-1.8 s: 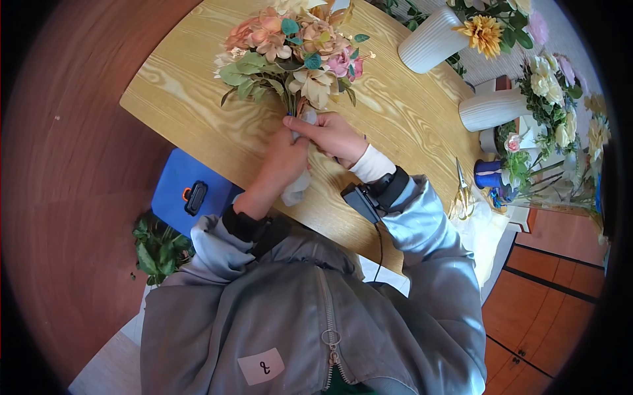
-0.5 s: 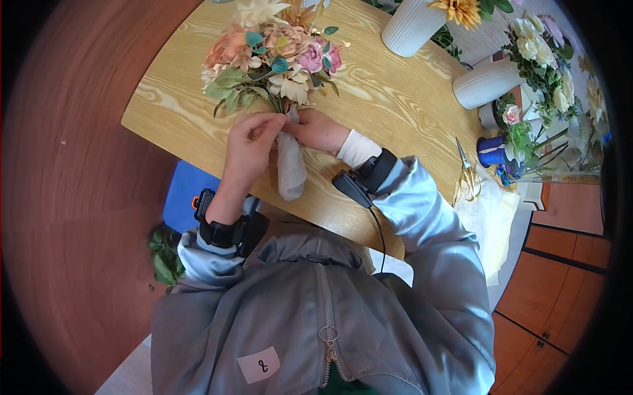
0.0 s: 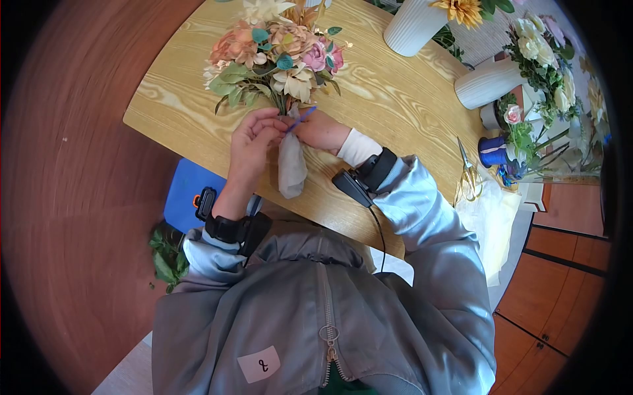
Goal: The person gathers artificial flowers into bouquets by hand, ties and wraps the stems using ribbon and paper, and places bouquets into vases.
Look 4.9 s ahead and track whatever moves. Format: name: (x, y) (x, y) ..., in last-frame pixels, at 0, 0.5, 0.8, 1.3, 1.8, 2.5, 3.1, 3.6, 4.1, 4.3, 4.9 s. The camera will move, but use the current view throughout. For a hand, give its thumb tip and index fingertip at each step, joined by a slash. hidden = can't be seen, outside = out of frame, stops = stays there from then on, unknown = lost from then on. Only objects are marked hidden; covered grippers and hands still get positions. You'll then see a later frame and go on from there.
blue ribbon piece: (300, 119) (305, 118) (306, 112) (307, 105) (307, 101) (282, 116) (284, 131) (274, 127) (272, 121) (252, 120) (262, 126)
white stem wrapping paper: (291, 161) (291, 161) (291, 159) (281, 148) (280, 146) (281, 143) (283, 120) (274, 124) (279, 126) (275, 129) (277, 188)
left hand: (275, 124)/(278, 112) (282, 130)/(275, 115) (285, 128)/(286, 124) (279, 118)/(291, 129) (276, 117)/(285, 125) (289, 124)/(288, 121) (284, 129)/(283, 120) (283, 126)/(281, 121) (285, 129)/(285, 130) (286, 130)/(285, 135) (277, 125)/(279, 126)
right hand: (283, 120)/(288, 132) (280, 119)/(281, 132) (279, 115)/(288, 129) (301, 103)/(304, 115) (299, 111)/(301, 120) (293, 104)/(293, 116) (295, 129)/(295, 141) (276, 123)/(278, 135) (273, 105)/(254, 94) (245, 107)/(225, 99) (245, 108)/(230, 94)

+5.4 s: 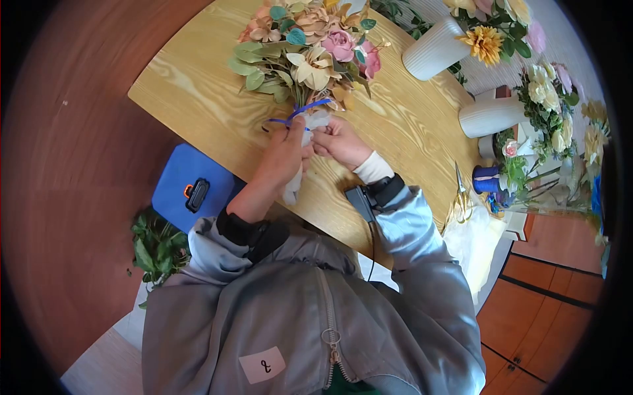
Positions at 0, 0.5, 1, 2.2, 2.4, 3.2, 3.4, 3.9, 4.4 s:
peach and pink artificial flower bouquet: (307, 51) (293, 48) (299, 52) (315, 60) (315, 60) (316, 61) (319, 60) (322, 60) (324, 57)
blue ribbon piece: (300, 111) (287, 101) (310, 136) (295, 122) (296, 117) (308, 140) (314, 137) (322, 126) (325, 139)
white stem wrapping paper: (298, 170) (293, 160) (294, 159) (295, 196) (297, 194) (304, 184) (310, 175) (324, 170) (324, 166)
left hand: (301, 117)/(308, 138) (295, 113)/(308, 135) (298, 116)/(306, 137) (306, 130)/(296, 128) (307, 135)/(294, 130) (319, 148)/(306, 128) (315, 140)/(297, 124) (317, 133)/(314, 131) (315, 129)/(316, 128)
right hand: (307, 134)/(299, 127) (277, 140)/(261, 127) (309, 143)/(305, 144) (308, 128)/(305, 119) (301, 128)/(300, 116) (321, 130)/(314, 128) (324, 125)/(318, 125) (331, 125)/(320, 99) (340, 117)/(330, 84)

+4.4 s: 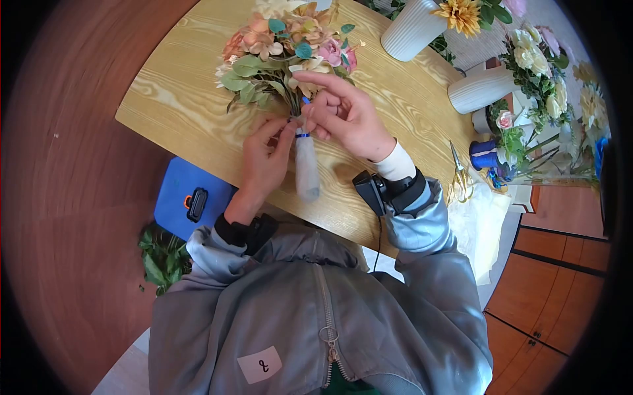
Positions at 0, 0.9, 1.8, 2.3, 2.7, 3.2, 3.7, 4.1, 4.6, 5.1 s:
blue ribbon piece: (303, 135) (302, 147) (300, 132) (299, 129) (302, 149) (298, 137) (298, 134) (301, 137) stops
white stem wrapping paper: (306, 162) (308, 176) (312, 172) (312, 173) (304, 176) stops
left hand: (293, 126)/(295, 125) (295, 135)/(299, 141) (303, 131)/(300, 149) (305, 133)/(310, 132) (296, 146)/(301, 139) (293, 130)/(300, 123) (294, 130)/(299, 126) (291, 132)/(296, 127) (289, 134)/(296, 127) (289, 138)/(299, 133)
right hand: (312, 111)/(297, 80) (291, 127)/(275, 92) (333, 135)/(329, 121) (323, 145)/(321, 143) (319, 141)/(313, 138) (311, 137)/(306, 133) (310, 135)/(302, 127) (314, 131)/(317, 128) (315, 128)/(312, 141) (312, 120)/(314, 151)

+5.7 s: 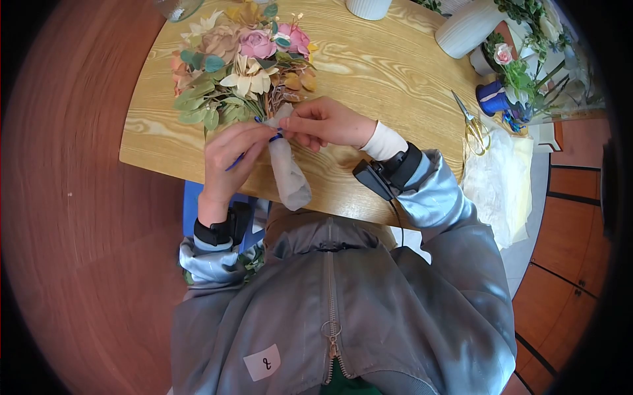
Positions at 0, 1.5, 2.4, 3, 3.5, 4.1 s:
peach and pink artificial flower bouquet: (244, 63) (237, 69) (252, 78) (250, 79) (267, 71) (271, 71)
blue ribbon piece: (276, 136) (274, 137) (267, 138) (285, 168) (283, 171) (279, 150)
white stem wrapping paper: (287, 170) (290, 176) (288, 189) (295, 189) (281, 202) (288, 191)
left hand: (264, 138)/(269, 130) (244, 118)/(254, 128) (284, 134)/(284, 139) (296, 158)/(281, 151) (296, 154)/(288, 140) (293, 151)/(280, 139)
right hand: (284, 123)/(292, 139) (295, 119)/(292, 134) (289, 154)/(289, 149) (285, 153)/(283, 152) (282, 159)/(278, 157) (286, 146)/(294, 152)

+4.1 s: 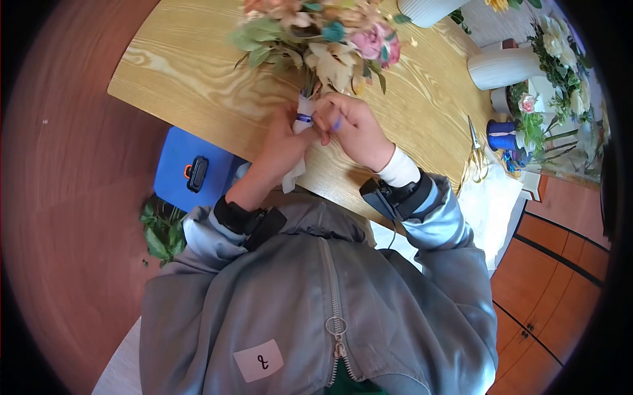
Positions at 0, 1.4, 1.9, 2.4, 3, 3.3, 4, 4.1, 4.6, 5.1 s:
peach and pink artificial flower bouquet: (318, 36) (347, 30) (347, 33) (350, 35) (343, 43) (343, 45) (342, 44) (343, 44) (344, 41) (353, 38)
blue ribbon piece: (306, 118) (319, 101) (322, 106) (334, 114) (330, 127) (332, 128) (339, 132) (340, 131) (343, 128) (322, 119)
white stem wrapping paper: (296, 166) (318, 152) (317, 154) (321, 155) (315, 162) (317, 162) (319, 160) (318, 158) (314, 154) (320, 150)
left hand: (315, 124)/(301, 108) (320, 111)/(323, 104) (315, 109)/(318, 106) (327, 107)/(326, 106) (324, 124)/(321, 122) (327, 124)/(325, 124) (323, 119)/(326, 119) (321, 121)/(325, 118) (318, 129)/(324, 124) (319, 122)/(334, 119)
right hand: (315, 117)/(321, 126) (340, 101)/(333, 116) (344, 107)/(340, 119) (360, 104)/(350, 111) (341, 126)/(341, 117) (338, 122)/(339, 116) (338, 135)/(338, 131) (339, 134)/(338, 131) (337, 132)/(338, 126) (341, 123)/(343, 110)

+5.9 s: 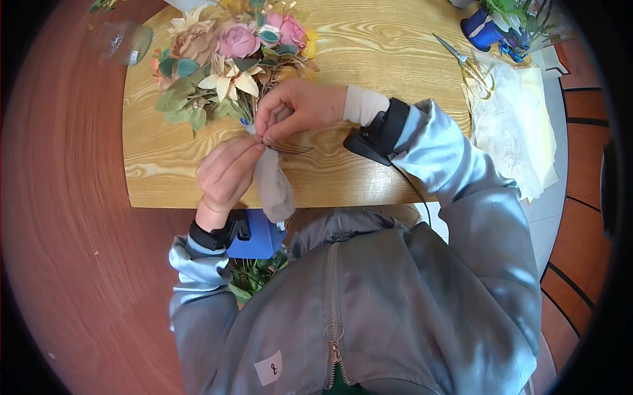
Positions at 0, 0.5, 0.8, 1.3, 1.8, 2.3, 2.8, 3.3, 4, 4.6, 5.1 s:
peach and pink artificial flower bouquet: (233, 61) (231, 65) (234, 67) (242, 65) (211, 74) (196, 69) (238, 44) (302, 75) (303, 87) (299, 79) (277, 56)
blue ribbon piece: (274, 147) (274, 147) (269, 144) (275, 146) (260, 154) hidden hidden hidden hidden hidden hidden
white stem wrapping paper: (272, 181) (277, 181) (280, 176) (284, 171) (269, 191) hidden hidden hidden hidden hidden hidden
left hand: (253, 150)/(259, 143) (247, 151)/(258, 141) (246, 158)/(258, 146) (275, 124)/(270, 120) (251, 135)/(252, 127) (257, 140)/(246, 125) (271, 101)/(263, 83) (314, 143)/(312, 125) (288, 156)/(287, 136) (302, 155)/(302, 136) (293, 162)/(292, 141)
right hand: (270, 137)/(264, 135) (275, 142)/(277, 136) (293, 143)/(294, 136) (295, 139)/(304, 138) (301, 117)/(308, 120) (263, 122)/(244, 104) (330, 52)/(319, 32) (329, 224)/(155, 126) (412, 268)/(411, 284) (398, 218)/(373, 135) (492, 116)/(512, 56)

